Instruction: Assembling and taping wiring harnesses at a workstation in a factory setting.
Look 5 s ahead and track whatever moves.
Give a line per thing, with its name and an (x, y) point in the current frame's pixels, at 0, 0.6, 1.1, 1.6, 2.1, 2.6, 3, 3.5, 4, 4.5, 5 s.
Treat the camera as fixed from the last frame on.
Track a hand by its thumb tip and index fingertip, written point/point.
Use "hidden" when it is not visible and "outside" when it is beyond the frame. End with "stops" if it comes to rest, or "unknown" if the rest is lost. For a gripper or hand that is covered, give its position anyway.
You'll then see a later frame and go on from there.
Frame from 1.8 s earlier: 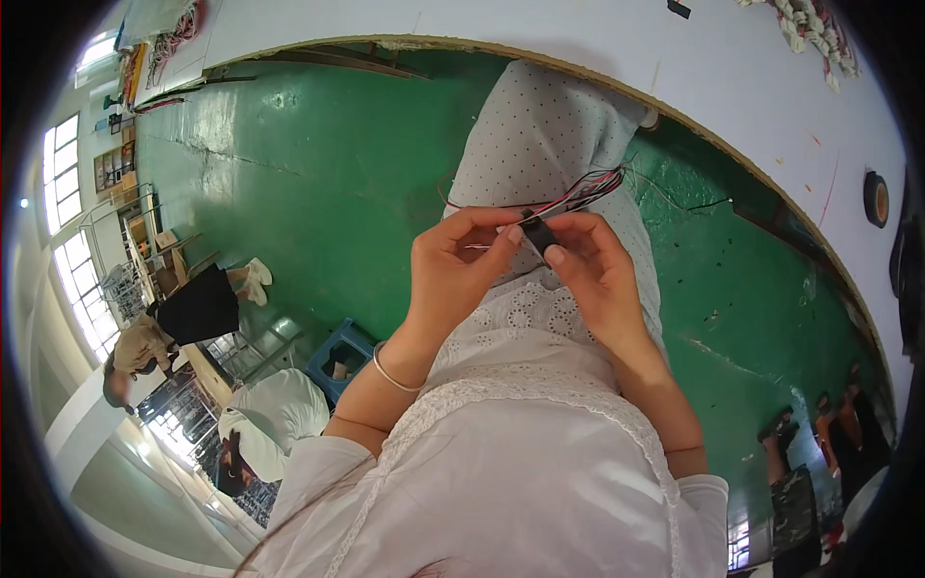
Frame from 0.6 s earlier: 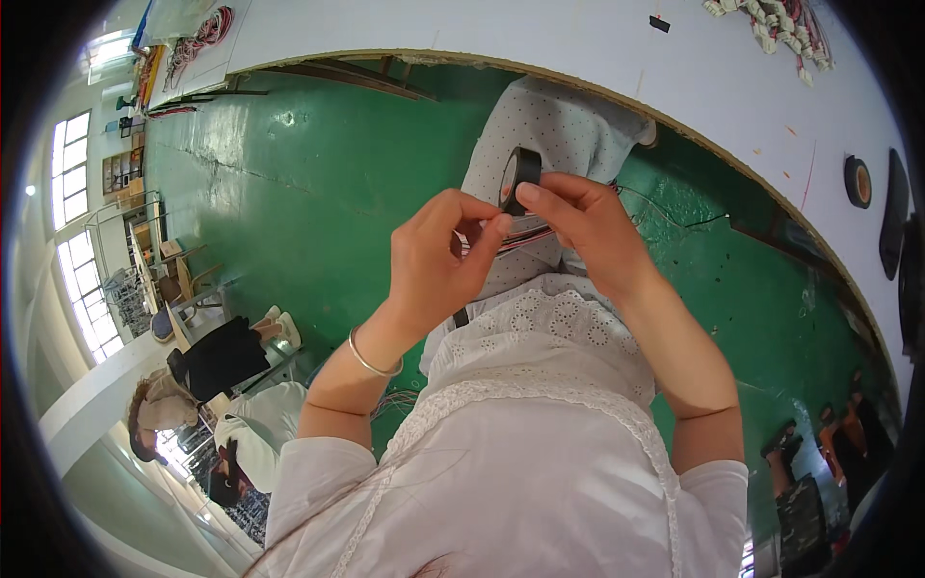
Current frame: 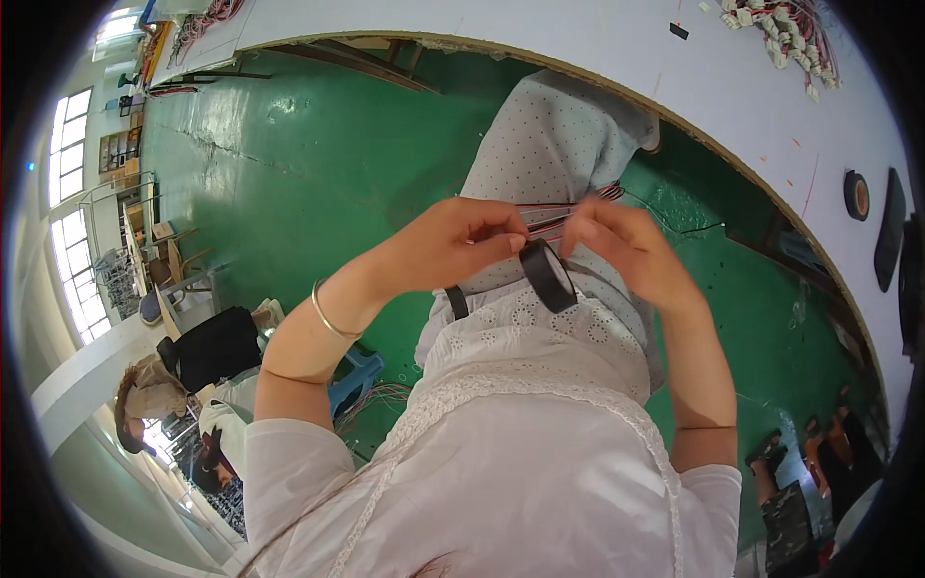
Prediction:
black tape roll with white core: (548, 276) (553, 175) (562, 166) (556, 225) (608, 262) (562, 206) (574, 188) (614, 237) (614, 248) (618, 399) (620, 398)
red, black and white wire harness: (546, 228) (559, 212) (565, 212) (570, 207) (557, 221) (566, 215) (578, 222) (601, 224) (615, 276) (637, 399) (636, 389)
left hand: (517, 250)/(516, 253) (524, 220)/(520, 231) (542, 214)/(545, 232) (532, 211)/(530, 208) (523, 214)/(524, 246) (525, 228)/(546, 217) (542, 208)/(545, 201) (560, 221)/(540, 251) (591, 305)/(576, 302) (592, 399)/(586, 400) (598, 398)/(594, 391)
right hand: (571, 248)/(567, 259) (572, 186)/(562, 190) (571, 203)/(571, 178) (573, 185)/(584, 212) (647, 189)/(623, 212) (567, 202)/(584, 238) (571, 182)/(556, 200) (651, 232)/(627, 235) (620, 275)/(610, 288) (631, 425)/(632, 411) (650, 390)/(647, 384)

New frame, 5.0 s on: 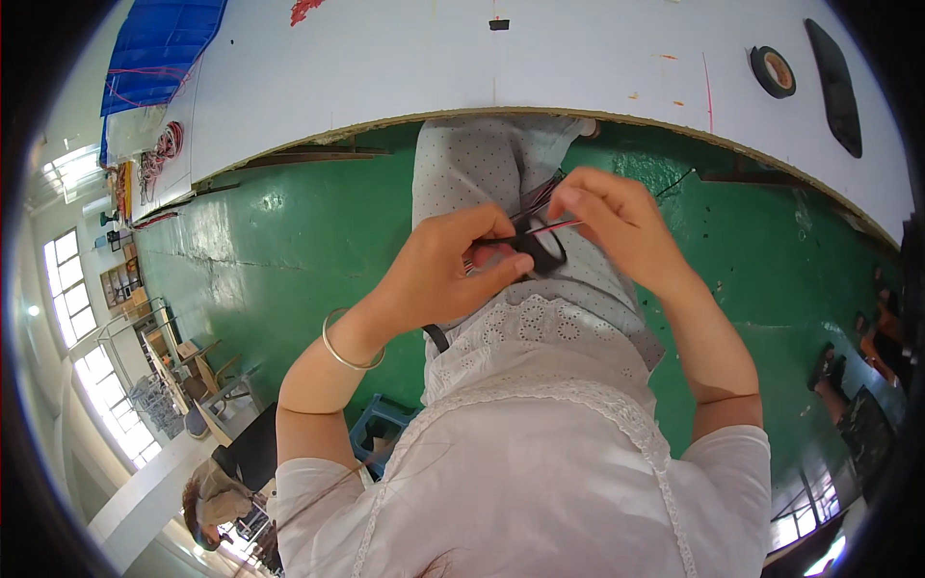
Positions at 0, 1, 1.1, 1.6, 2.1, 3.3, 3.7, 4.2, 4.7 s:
black tape roll with white core: (541, 247) (540, 210) (542, 209) (558, 267) (555, 209) (579, 224) (563, 247) (597, 294) (553, 226)
red, black and white wire harness: (549, 227) (547, 232) (537, 235) (570, 247) (556, 239) (559, 254) (551, 250) (593, 254) (566, 237)
left hand: (514, 256)/(502, 248) (526, 247)/(510, 248) (531, 242)/(514, 242) (525, 257)/(535, 263) (547, 244)/(533, 240) (540, 250)/(535, 279) (545, 262)/(534, 261) (541, 260)/(544, 277) (541, 250)/(542, 245)
right hand: (563, 219)/(561, 219) (552, 208)/(560, 230) (541, 217)/(547, 228) (601, 295)/(584, 272) (555, 214)/(553, 227) (605, 218)/(597, 233) (568, 232)/(580, 249) (633, 289)/(609, 277) (568, 229)/(582, 258)

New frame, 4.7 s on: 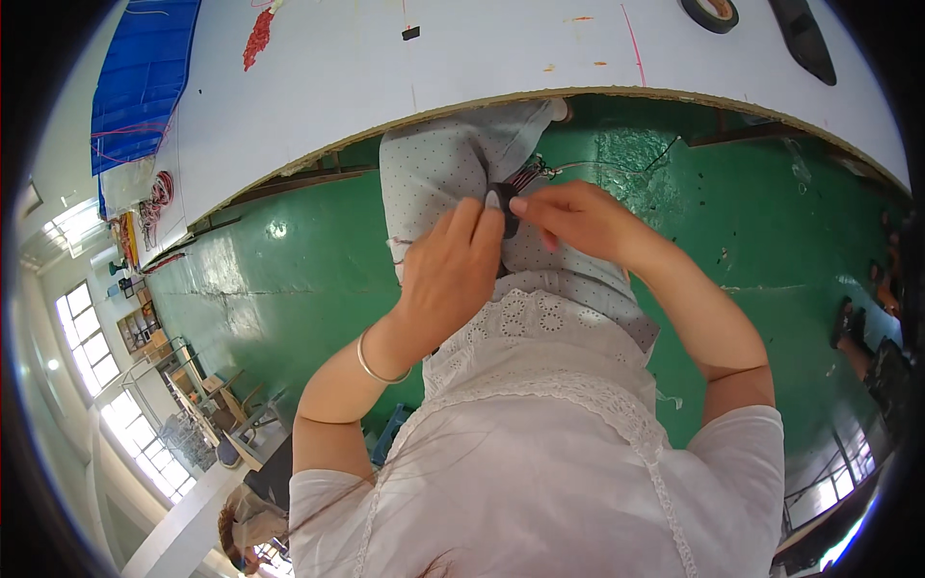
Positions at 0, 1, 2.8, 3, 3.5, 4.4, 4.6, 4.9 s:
black tape roll with white core: (502, 211) (506, 196) (545, 285) (545, 266) (524, 236) (477, 241) (496, 247) (506, 252)
red, black and white wire harness: (517, 220) (516, 225) (563, 242) (542, 243) (535, 229) (460, 218) (471, 224) (472, 231)
left hand: (492, 236)/(491, 231) (507, 235)/(492, 238) (503, 249)/(510, 279) (527, 259)/(518, 266) (517, 244)/(503, 248) (447, 229)/(443, 228) (459, 239)/(456, 238) (461, 249)/(457, 249)
right hand: (517, 211)/(541, 238) (515, 221)/(519, 220) (578, 271)/(559, 246) (560, 226)/(572, 236) (545, 214)/(548, 213) (473, 240)/(474, 220) (480, 246)/(481, 230) (476, 252)/(482, 243)

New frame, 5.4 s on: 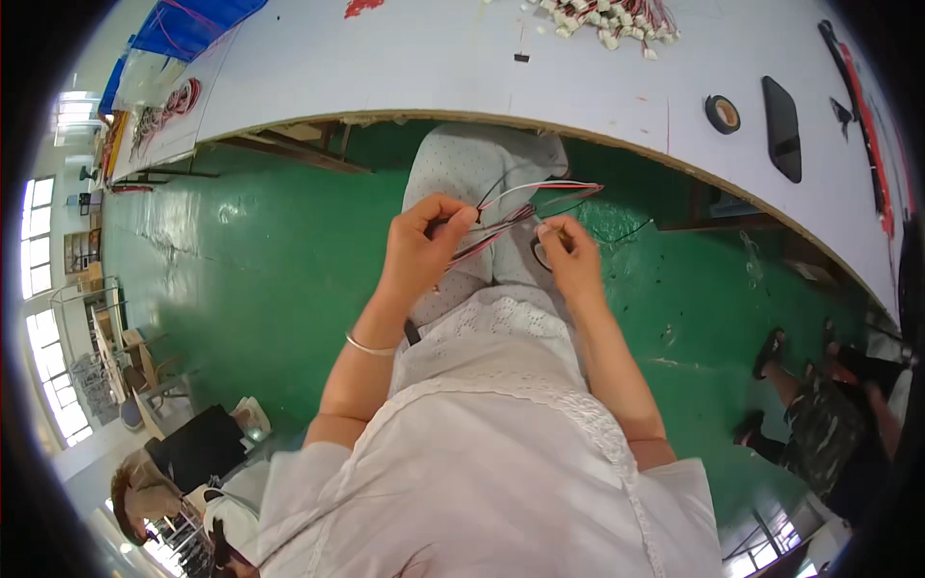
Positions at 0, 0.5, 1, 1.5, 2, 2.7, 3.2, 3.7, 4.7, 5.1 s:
black tape roll with white core: (543, 253) (491, 212) (499, 218) (507, 216) (671, 210) (804, 262) (784, 243) (654, 232) (754, 59) (723, 64)
red, black and white wire harness: (520, 188) (458, 230) (460, 233) (472, 229) (533, 158) (586, 197) (530, 210) (549, 242) (468, 173) (468, 173)
left hand: (473, 219)/(468, 222) (441, 240)/(438, 232) (443, 258)/(446, 251) (456, 236)/(461, 214) (399, 166)/(381, 164) (174, 285)/(181, 283) (194, 291)/(200, 290) (382, 266)/(379, 246) (513, 13)/(515, 3) (563, 9)/(551, 5)
right hand: (549, 225)/(547, 230) (472, 233)/(471, 203) (478, 239)/(482, 210) (486, 232)/(495, 203) (655, 225)/(659, 188) (804, 266)/(803, 245) (778, 228)/(778, 219) (638, 230)/(645, 220) (758, 70)/(751, 44) (723, 70)/(716, 49)

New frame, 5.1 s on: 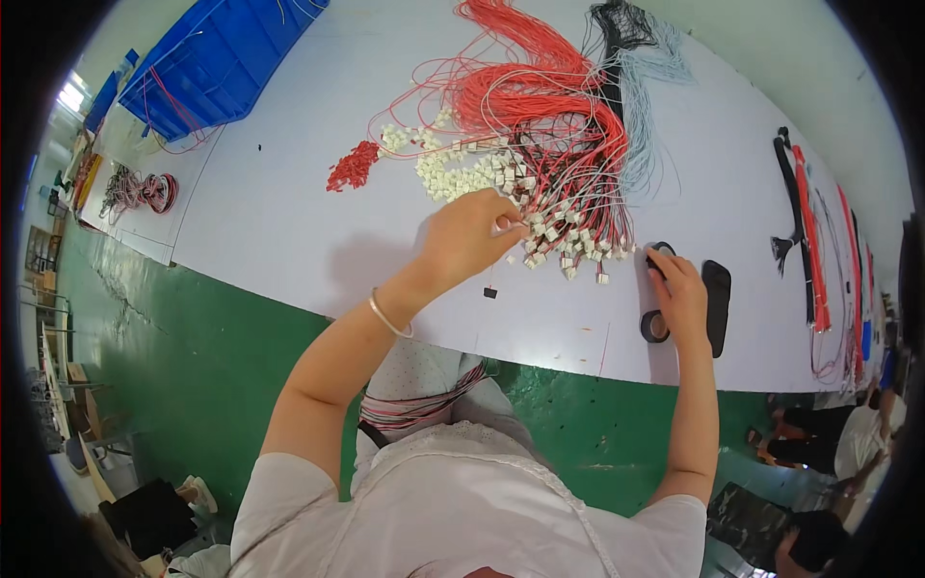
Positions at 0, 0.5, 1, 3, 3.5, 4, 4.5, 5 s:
black tape roll with orange core: (655, 327) (655, 327) (655, 327) (655, 327) (655, 327) (655, 327) (656, 327) (567, 420)
red, black and white wire harness: (517, 221) (455, 317) (341, 508) outside (577, 537) (585, 559) (476, 412) (457, 389)
left hand: (521, 231)/(511, 220) (424, 368)/(416, 366) (297, 555)/(308, 505) (451, 545)/(458, 539) (455, 481)/(455, 478) (412, 486)/(414, 482) (426, 435)/(434, 445) (431, 416)/(442, 416)
right hand: (658, 272)/(657, 250) (652, 272)/(661, 238) (355, 512)/(358, 505) unknown

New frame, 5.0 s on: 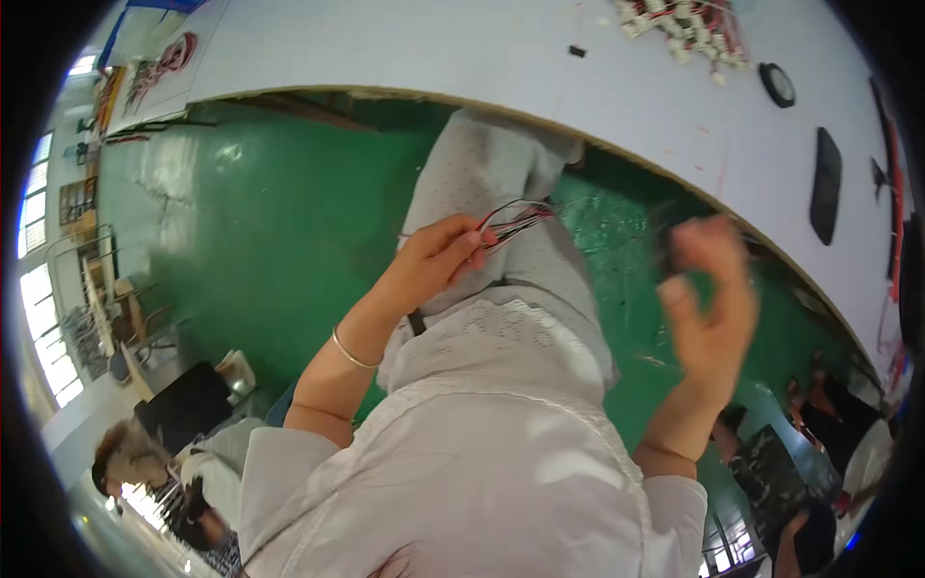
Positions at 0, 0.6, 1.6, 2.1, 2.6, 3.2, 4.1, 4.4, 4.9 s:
black tape roll with orange core: (669, 249) (470, 281) (457, 283) (458, 288) (463, 284) (473, 299) (472, 305) stops
red, black and white wire harness: (513, 204) (457, 257) (460, 258) (459, 264) (463, 270) (466, 290) (467, 295) (466, 297) (461, 289)
left hand: (475, 236)/(491, 241) (439, 275)/(459, 249) (442, 290)/(451, 259) (444, 276)/(452, 264) (450, 273)/(452, 269) (454, 299)/(467, 284) (453, 304)/(461, 293) (456, 308)/(459, 298) (449, 297)/(447, 294)
right hand: (676, 268)/(691, 223) (482, 302)/(475, 267) (468, 300)/(462, 269) (467, 305)/(462, 274) (468, 294)/(475, 272) (471, 299)/(471, 292) (471, 304)/(471, 301) (471, 305)/(473, 302) (476, 297)/(483, 287)

